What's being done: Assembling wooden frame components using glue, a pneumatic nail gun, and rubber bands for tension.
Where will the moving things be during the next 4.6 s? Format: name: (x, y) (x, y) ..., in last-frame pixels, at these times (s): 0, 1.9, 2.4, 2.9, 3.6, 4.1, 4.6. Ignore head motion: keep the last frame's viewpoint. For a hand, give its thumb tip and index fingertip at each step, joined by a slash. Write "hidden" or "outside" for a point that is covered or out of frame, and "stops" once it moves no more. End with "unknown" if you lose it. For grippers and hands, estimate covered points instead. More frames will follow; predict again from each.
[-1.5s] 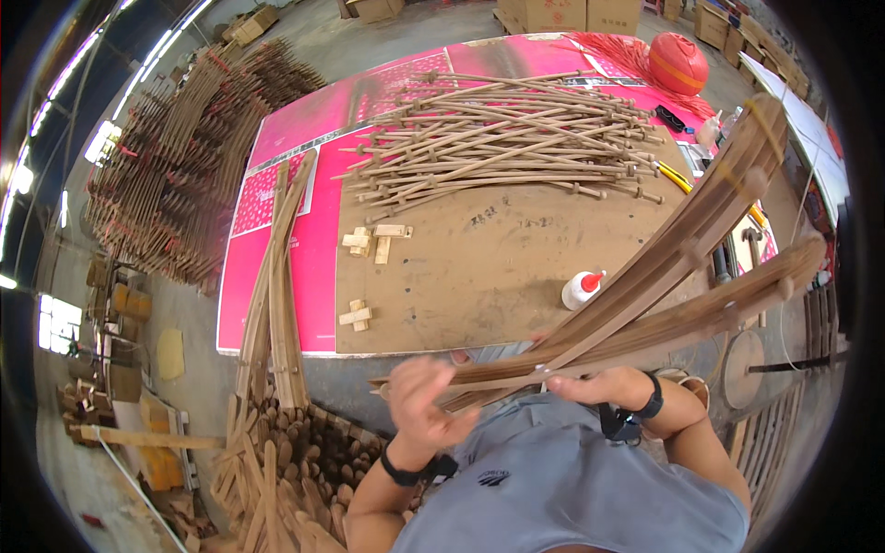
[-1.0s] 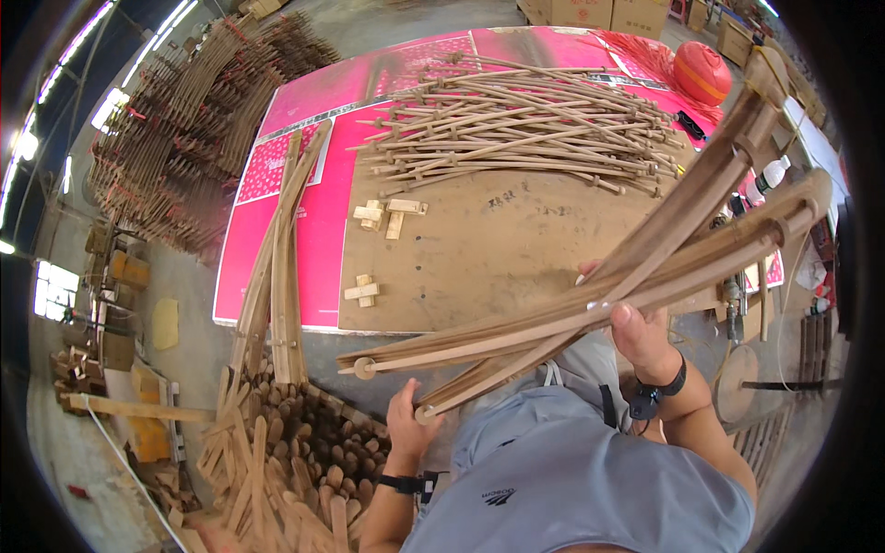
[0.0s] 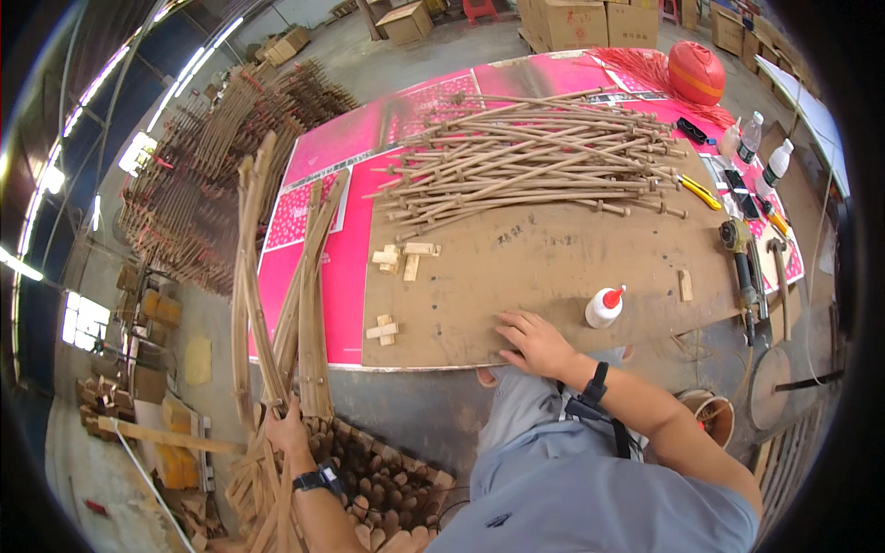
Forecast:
assembled crossed wooden frame: (249, 276) (298, 274) stops
left hand: (290, 396)/(277, 398) (341, 379)/(320, 371) (508, 343)/(506, 334) (508, 346)/(505, 341) (507, 332)/(491, 323) (501, 336)/(494, 327) (493, 334)/(491, 328)
right hand: (504, 358)/(499, 332) (494, 361)/(497, 348) (494, 365)/(498, 352) (490, 368)/(496, 354) stops

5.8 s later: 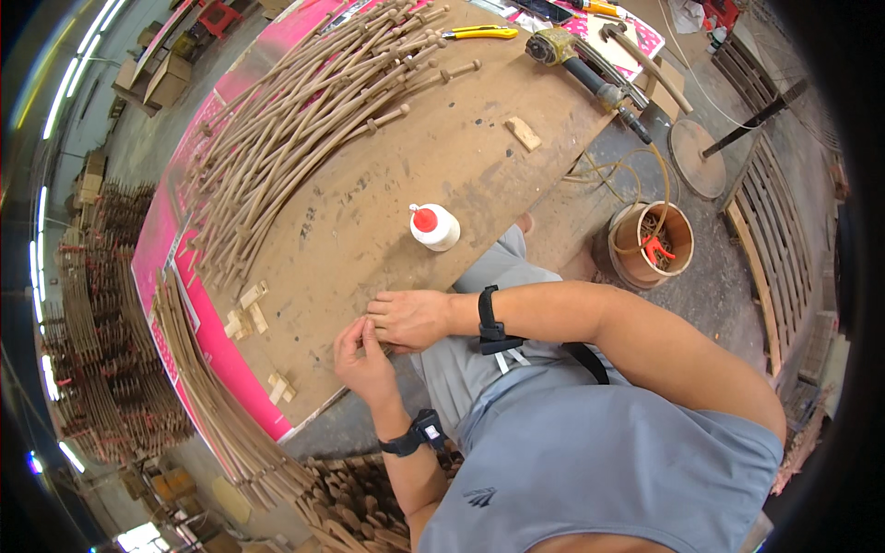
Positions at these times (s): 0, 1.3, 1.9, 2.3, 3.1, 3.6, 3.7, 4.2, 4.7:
flat rounded wooden slat: hidden hidden hidden hidden outside (339, 515) (354, 483) (358, 431) (205, 360)
flat rounded wooden slat: hidden hidden hidden hidden outside (392, 514) (405, 501) (400, 461) (247, 359)
left hand: (367, 323)/(361, 320) (444, 428)/(438, 424) (442, 443)/(442, 440) (428, 538)/outside outside (351, 463)/(295, 453) (378, 437)/(313, 417) (374, 489)/(322, 481) (264, 464)/(215, 452)
right hand: (393, 349)/(381, 334) (345, 230)/(348, 222) (467, 281)/(474, 276) (544, 238)/(529, 228) (511, 310)/(500, 299) (444, 465)/(402, 437) (441, 441)/(409, 424) (462, 349)/(437, 352) (429, 261)/(424, 205)

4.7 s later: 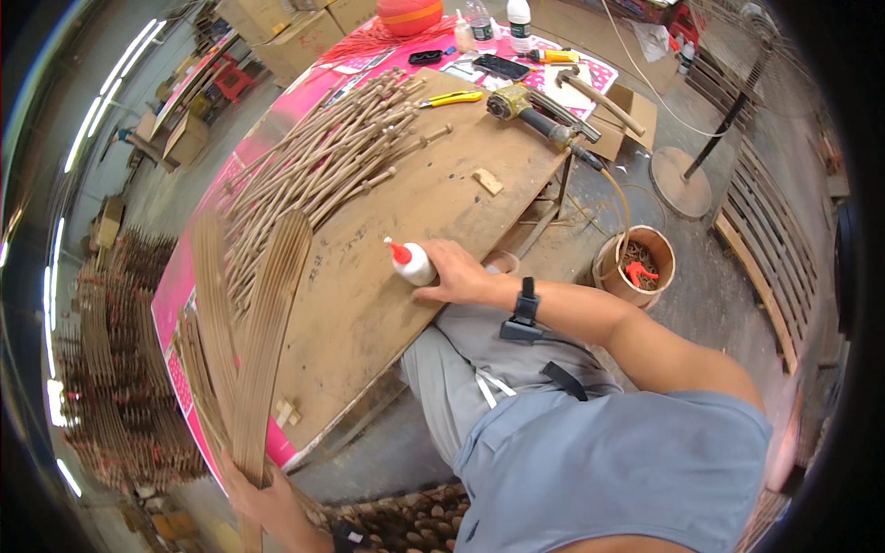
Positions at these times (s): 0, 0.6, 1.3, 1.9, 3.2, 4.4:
flat rounded wooden slat: (224, 359) (380, 267) (403, 280) (394, 275) stops
flat rounded wooden slat: (260, 366) (390, 271) (407, 270) (387, 264) (400, 259) (400, 259)
thin wooden rod with knobs: hidden hidden hidden hidden (312, 170) (341, 217)
white glue bottle with red nozzle: (412, 263) (444, 288) (450, 283) (453, 280) (440, 283) (441, 277)
left hand: (265, 471)/(220, 450) (377, 303)/(348, 266) (411, 285)/(377, 261) (400, 275)/(371, 251) (292, 183)/(295, 173) (332, 245)/(326, 222)
right hand: (418, 295)/(412, 248) (454, 309)/(440, 278) (459, 306)/(443, 275) (462, 301)/(450, 269) (443, 301)/(439, 269) (442, 299)/(437, 264)

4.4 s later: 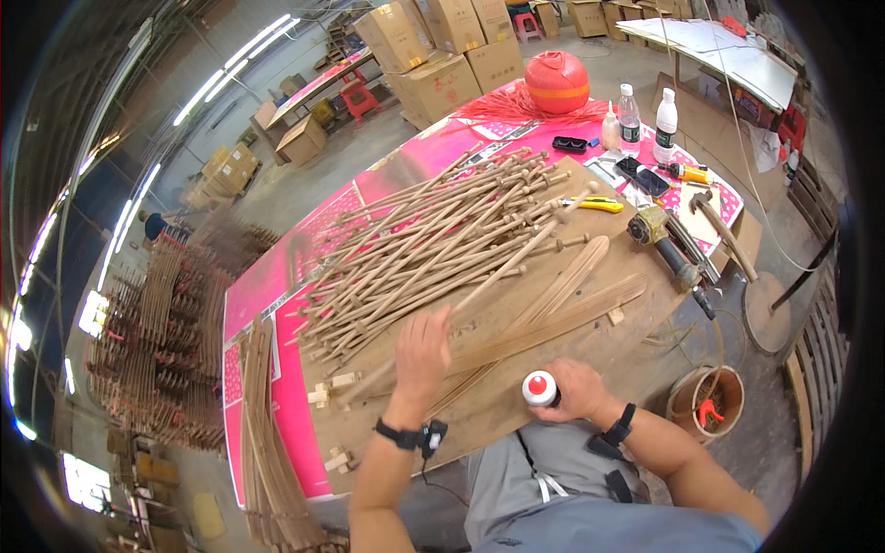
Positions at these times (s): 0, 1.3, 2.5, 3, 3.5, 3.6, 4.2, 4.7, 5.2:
thin wooden rod with knobs: (463, 304) (496, 342) (475, 366) (475, 366) (491, 348) (493, 343) (493, 339) stops
white glue bottle with red nozzle: (541, 388) (536, 386) (550, 380) (547, 382) (535, 386) (533, 387) (536, 384) (536, 384) (575, 358)
left hand: (446, 328)/(447, 306) (461, 376)/(460, 362) (485, 364)/(486, 349) (483, 365)/(485, 350) (461, 382)/(454, 365) (455, 386)/(447, 371) (448, 380)/(445, 369) stops
right hand: (533, 407)/(540, 373) (532, 407)/(537, 371) (544, 398)/(554, 364) (542, 400)/(552, 366) (531, 408)/(537, 372) (529, 408)/(534, 371) (549, 419)/(557, 372) (560, 374)/(513, 409) (575, 358)/(560, 360)

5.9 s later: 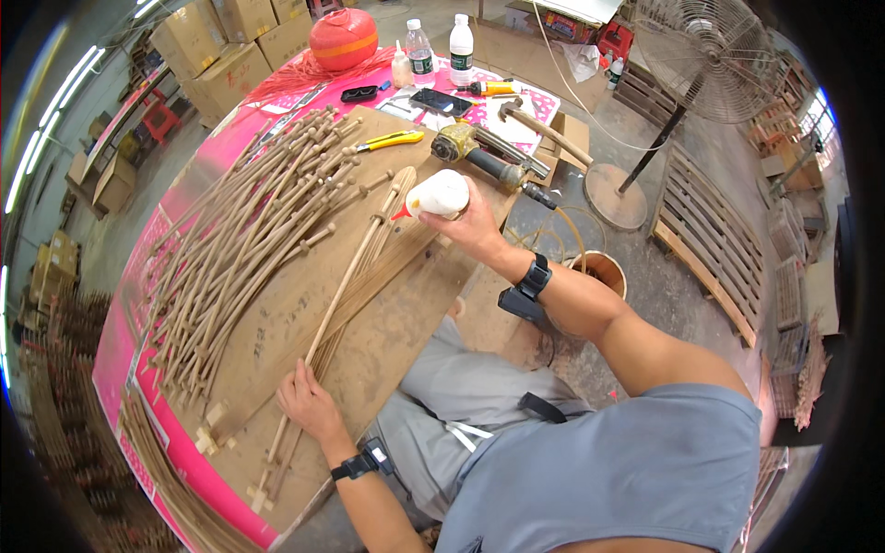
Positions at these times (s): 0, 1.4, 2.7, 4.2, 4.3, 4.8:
thin wooden rod with knobs: (333, 310) (329, 315) (330, 324) (322, 336) (321, 339) (314, 345)
white glue bottle with red nozzle: (437, 196) (424, 199) (406, 274) (383, 320) (380, 323) (321, 420)
left hand: (308, 371)/(300, 363) (308, 371)/(299, 363) (312, 370)/(303, 362) (317, 363)/(309, 356) (317, 363)/(309, 357) (325, 359)/(310, 349)
right hand: (421, 217)/(437, 181) (410, 217)/(424, 187) (398, 297)/(402, 257) (382, 347)/(370, 301) (381, 352)/(370, 304) (336, 440)/(310, 398)

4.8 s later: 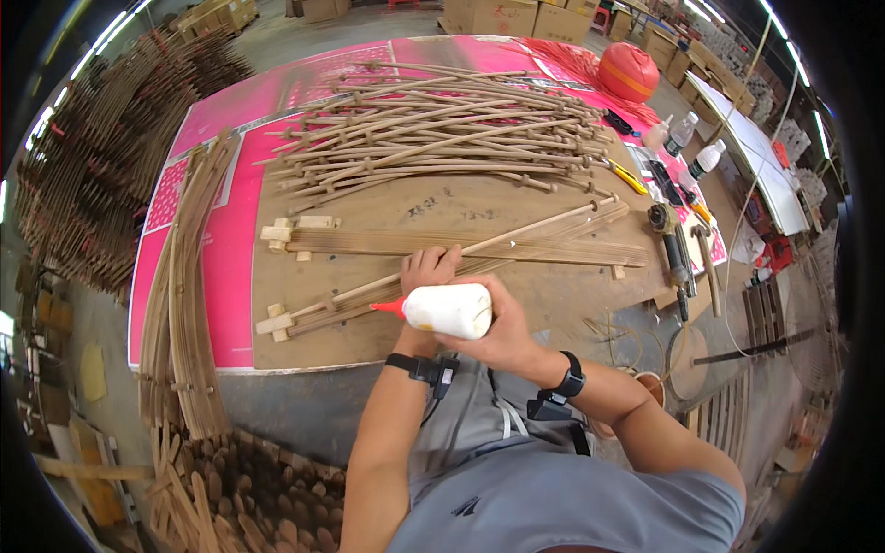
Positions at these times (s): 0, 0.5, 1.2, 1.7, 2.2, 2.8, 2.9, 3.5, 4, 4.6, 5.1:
thin wooden rod with knobs: (463, 252) (460, 248) (458, 251) (461, 251) (467, 257) (492, 246) (492, 246) (492, 240) (492, 245) (489, 255) (478, 261)
white glue bottle with red nozzle: (445, 310) (383, 328) (375, 327) (388, 326) (523, 289) stops
pneumatic nail gun: (671, 246) (671, 246) (671, 246) (671, 246) (671, 246) (671, 246) (671, 246) (671, 246) (671, 246) (666, 237) (632, 218)
left hand: (460, 270)/(459, 252) (462, 258)/(464, 241) (464, 261)/(465, 243) (462, 266)/(464, 245) (456, 270)/(458, 258) (434, 269)/(436, 259) (433, 268)/(435, 259) (432, 264)/(430, 254) (431, 269)/(429, 259) (443, 276)/(443, 264) (446, 278)/(447, 265)
right hand: (439, 336)/(453, 285) (388, 349)/(386, 305) (385, 342)/(377, 303) (392, 347)/(394, 304) (541, 278)/(510, 285) (527, 295)/(497, 317) (528, 297)/(498, 320) (550, 307)/(528, 334) (630, 276)/(626, 281) (656, 253)/(671, 233) (616, 235)/(614, 224)

